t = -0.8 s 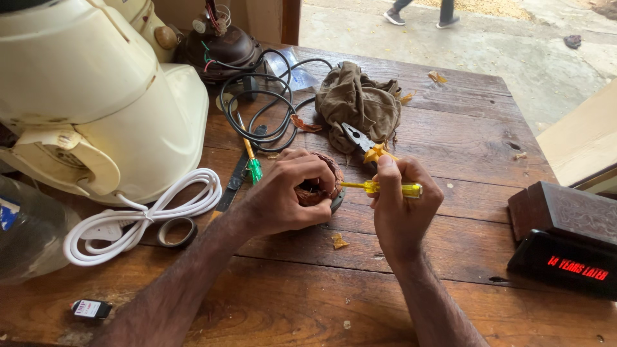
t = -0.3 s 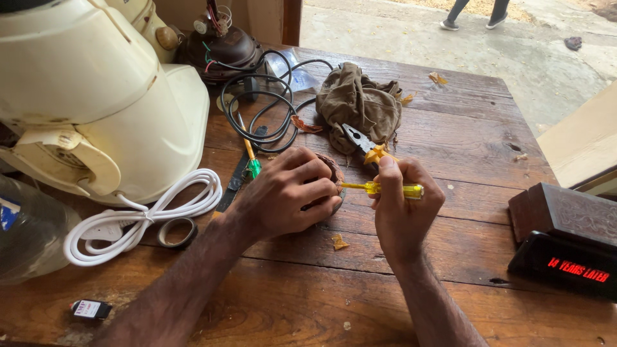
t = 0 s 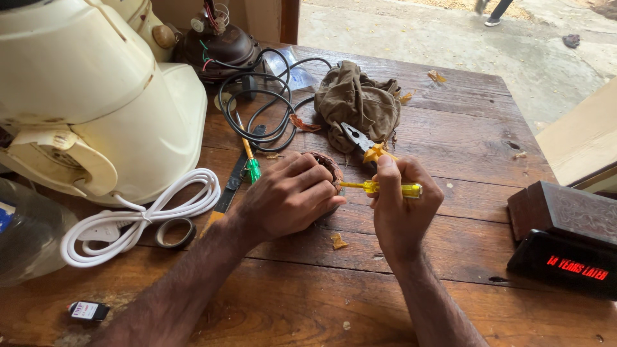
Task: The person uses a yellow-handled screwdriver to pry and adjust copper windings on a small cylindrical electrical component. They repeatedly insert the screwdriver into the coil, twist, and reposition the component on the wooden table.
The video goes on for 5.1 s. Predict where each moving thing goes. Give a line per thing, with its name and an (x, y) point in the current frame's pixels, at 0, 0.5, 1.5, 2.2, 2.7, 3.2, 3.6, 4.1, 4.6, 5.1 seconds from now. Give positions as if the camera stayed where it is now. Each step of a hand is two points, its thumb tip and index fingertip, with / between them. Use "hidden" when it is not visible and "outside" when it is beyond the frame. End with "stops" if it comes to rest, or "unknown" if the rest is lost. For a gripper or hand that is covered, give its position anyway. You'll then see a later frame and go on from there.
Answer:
yellow-handled screwdriver: (384, 188) (384, 188) (385, 188) (384, 189) (387, 189) (410, 185) (367, 191) (360, 192) stops
left hand: (344, 204)/(326, 198) (320, 203)/(308, 186) (327, 200)/(317, 191) (338, 190)/(324, 190) (330, 200)/(322, 194) (326, 199)/(322, 193) (331, 190)/(325, 185) (324, 181)/(319, 180) (320, 179)/(317, 178) (323, 176)/(321, 177)
right hand: (387, 159)/(376, 178) (388, 159)/(377, 178) (389, 158)/(378, 178) (388, 159)/(376, 178) (390, 160)/(379, 178) (437, 148)/(413, 158) (340, 188)/(338, 182) (332, 186)/(333, 177) (329, 185)/(332, 177) (329, 190)/(337, 181)

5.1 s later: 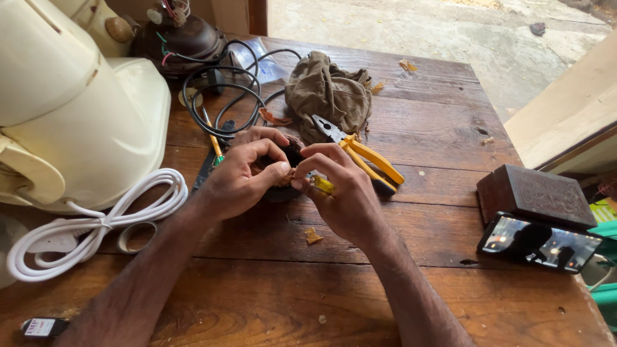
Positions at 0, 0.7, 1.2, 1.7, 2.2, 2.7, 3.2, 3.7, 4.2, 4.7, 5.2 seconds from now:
yellow-handled screwdriver: (323, 184) (320, 183) (323, 187) (322, 189) (321, 190) (322, 187) (316, 187) (316, 192) (313, 195) stops
left hand: (287, 169)/(285, 171) (287, 173)/(284, 171) (288, 180)/(287, 171) (284, 179)/(282, 175) (284, 181)/(282, 178) (285, 174)/(281, 172) (286, 170)/(282, 169) (283, 173)/(280, 170) (282, 170)/(275, 159) (282, 171)/(270, 172) (282, 170)/(271, 174)
right hand: (292, 183)/(299, 174) (300, 177)/(300, 164) (308, 180)/(301, 165) (308, 181)/(301, 165) (306, 182)/(300, 168) (294, 181)/(301, 174) (293, 183)/(300, 176) (290, 187)/(297, 180) (289, 186)/(295, 177) stops

